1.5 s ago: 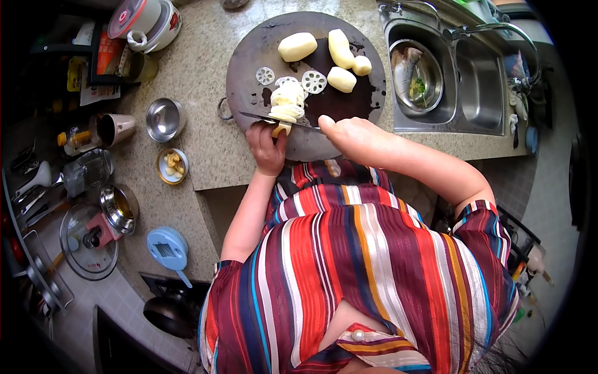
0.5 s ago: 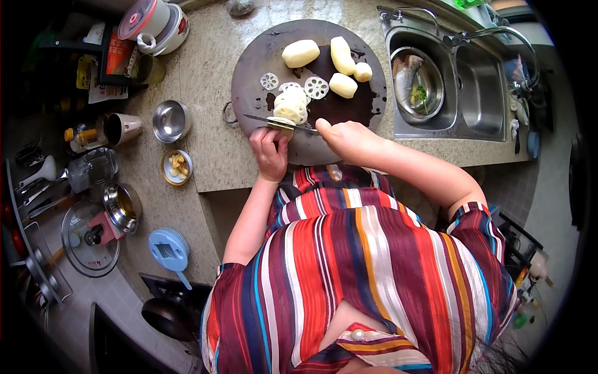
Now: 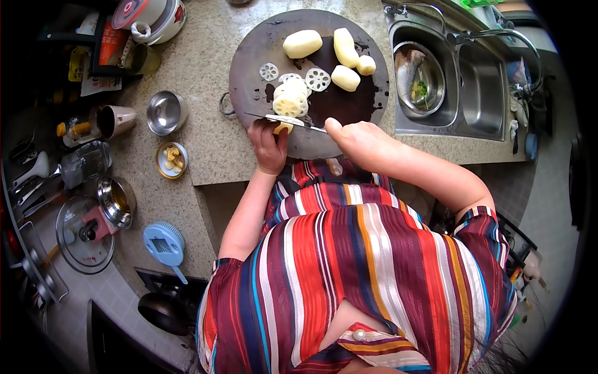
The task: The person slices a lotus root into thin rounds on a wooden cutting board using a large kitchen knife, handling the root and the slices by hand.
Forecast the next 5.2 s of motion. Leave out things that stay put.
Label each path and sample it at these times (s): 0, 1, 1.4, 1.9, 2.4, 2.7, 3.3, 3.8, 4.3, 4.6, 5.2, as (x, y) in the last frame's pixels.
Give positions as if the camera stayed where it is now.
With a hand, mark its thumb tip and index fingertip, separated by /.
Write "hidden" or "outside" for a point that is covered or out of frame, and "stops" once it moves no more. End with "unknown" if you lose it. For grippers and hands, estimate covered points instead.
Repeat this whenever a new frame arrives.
large kitchen knife: (294, 124) (289, 119) (288, 109) (293, 102) (295, 108) (298, 105) (326, 98) (356, 92) (342, 108) (342, 117) (339, 115)
lotus root piece with cut face: (283, 126) (283, 123) (280, 126) (279, 136) (280, 140) (282, 144) (282, 144) (282, 144) (292, 133) (305, 122) (299, 120)
pile of lotus root slices: (291, 97) (291, 97) (288, 89) (288, 78) (288, 78) (288, 78) (284, 70) (283, 79) stops
left hand: (284, 129)/(276, 122) (283, 128)/(272, 121) (291, 132)/(277, 123) (295, 140)/(272, 121) (294, 151)/(269, 125) (275, 139)/(259, 124) (300, 90)/(308, 75) (258, 96)/(248, 83) (301, 134)/(284, 113) (312, 124)/(301, 110) (305, 110)/(288, 113)
right hand: (345, 143)/(342, 132) (329, 136)/(325, 127) (324, 120)/(328, 112) (329, 118)/(330, 106) (337, 126)/(337, 111) (339, 127)/(341, 112) (349, 114)/(349, 102) (386, 125)/(394, 111) (375, 137)/(384, 124) (372, 147)/(379, 133) (366, 138)/(366, 125)

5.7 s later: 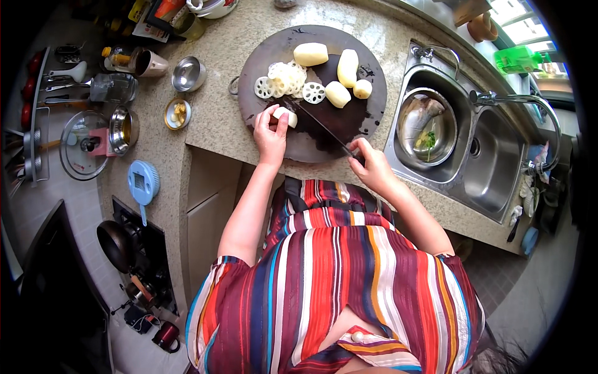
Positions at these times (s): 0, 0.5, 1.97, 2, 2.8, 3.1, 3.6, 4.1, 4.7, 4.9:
large kitchen knife: (327, 130) (327, 134) (319, 133) (319, 133) (301, 136) (300, 137) (297, 136) (303, 133) (306, 143) (305, 142)
left hand: (287, 114)/(278, 107) (281, 113)/(274, 111) (286, 127)/(281, 123) (286, 127)/(281, 123) (284, 133)/(281, 122) (286, 135)/(281, 124) (285, 135)/(279, 126) (289, 134)/(283, 130) (290, 135)/(280, 127) (288, 136)/(279, 127)
right hand: (351, 159)/(354, 148) (350, 160)/(353, 149) (343, 158)/(345, 146) (344, 157)/(346, 145) (350, 167)/(338, 149) (349, 170)/(336, 149) (342, 167)/(339, 154) (340, 156)/(339, 147) (351, 173)/(349, 161) (351, 171)/(348, 160)

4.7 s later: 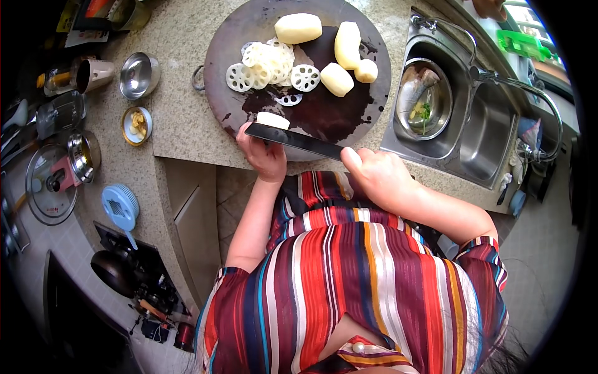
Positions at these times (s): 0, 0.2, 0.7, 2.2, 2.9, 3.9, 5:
large kitchen knife: (301, 141) (300, 141) (299, 129) (290, 127) (303, 139) (295, 129) (298, 138)
right hand: (359, 172)/(356, 161) (359, 171)/(356, 160) (349, 157)/(345, 145) (339, 151)/(335, 139) (361, 164)/(358, 152) (351, 151)/(346, 140) (356, 162)/(353, 151)

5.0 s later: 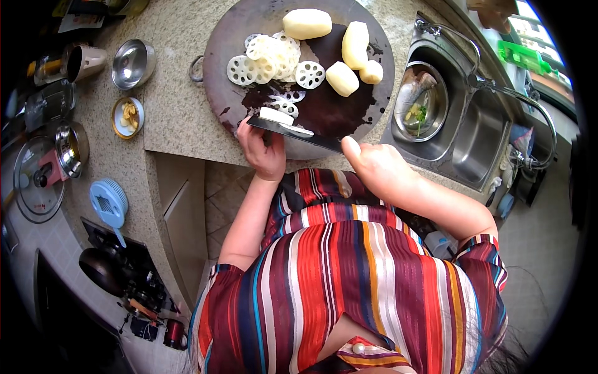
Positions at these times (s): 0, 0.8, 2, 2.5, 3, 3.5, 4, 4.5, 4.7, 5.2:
large kitchen knife: (301, 135) (290, 117) (297, 134) (288, 119) (288, 124) (298, 135) (294, 130) (289, 123) (279, 114) (292, 120)
right hand: (359, 161)/(357, 150) (335, 139)/(335, 130) (356, 160)/(352, 146) (335, 140)/(333, 130) (348, 151)/(345, 139) (359, 160)/(358, 152) (356, 159)/(353, 146) (346, 152)/(342, 139) (327, 139)/(324, 128) (348, 146)/(347, 134)

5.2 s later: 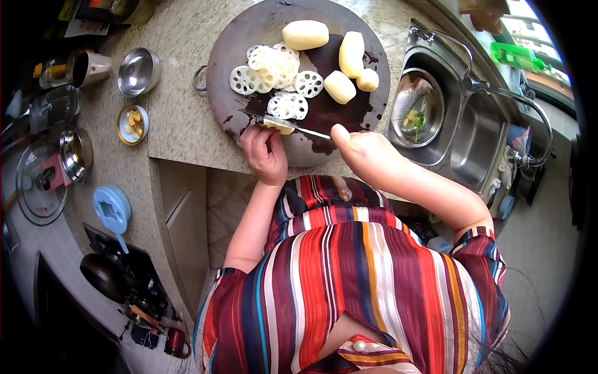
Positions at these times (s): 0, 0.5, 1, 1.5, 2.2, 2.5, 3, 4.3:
large kitchen knife: (293, 127) (301, 140) (295, 139) (287, 137) (272, 121) (281, 121) (297, 138) (265, 123)
right hand: (347, 152)/(347, 140) (361, 164)/(361, 156) (358, 165)/(355, 154) (350, 163)/(345, 149) (322, 141)/(318, 130) (321, 141)/(317, 128) (359, 163)/(356, 151) (312, 138)/(310, 128)

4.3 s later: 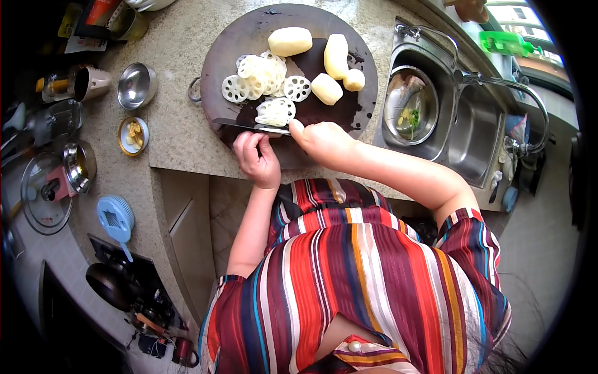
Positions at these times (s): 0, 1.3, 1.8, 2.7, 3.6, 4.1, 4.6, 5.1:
large kitchen knife: (260, 128) (286, 143) (280, 142) (262, 133) (283, 134) (287, 138) (282, 138) (277, 137)
right hand: (306, 141)/(303, 131) (348, 166)/(342, 153) (342, 165)/(335, 150) (316, 151)/(309, 138) (338, 155)/(335, 143) (346, 159)/(341, 147) (339, 160)/(333, 148) (331, 157)/(327, 147)

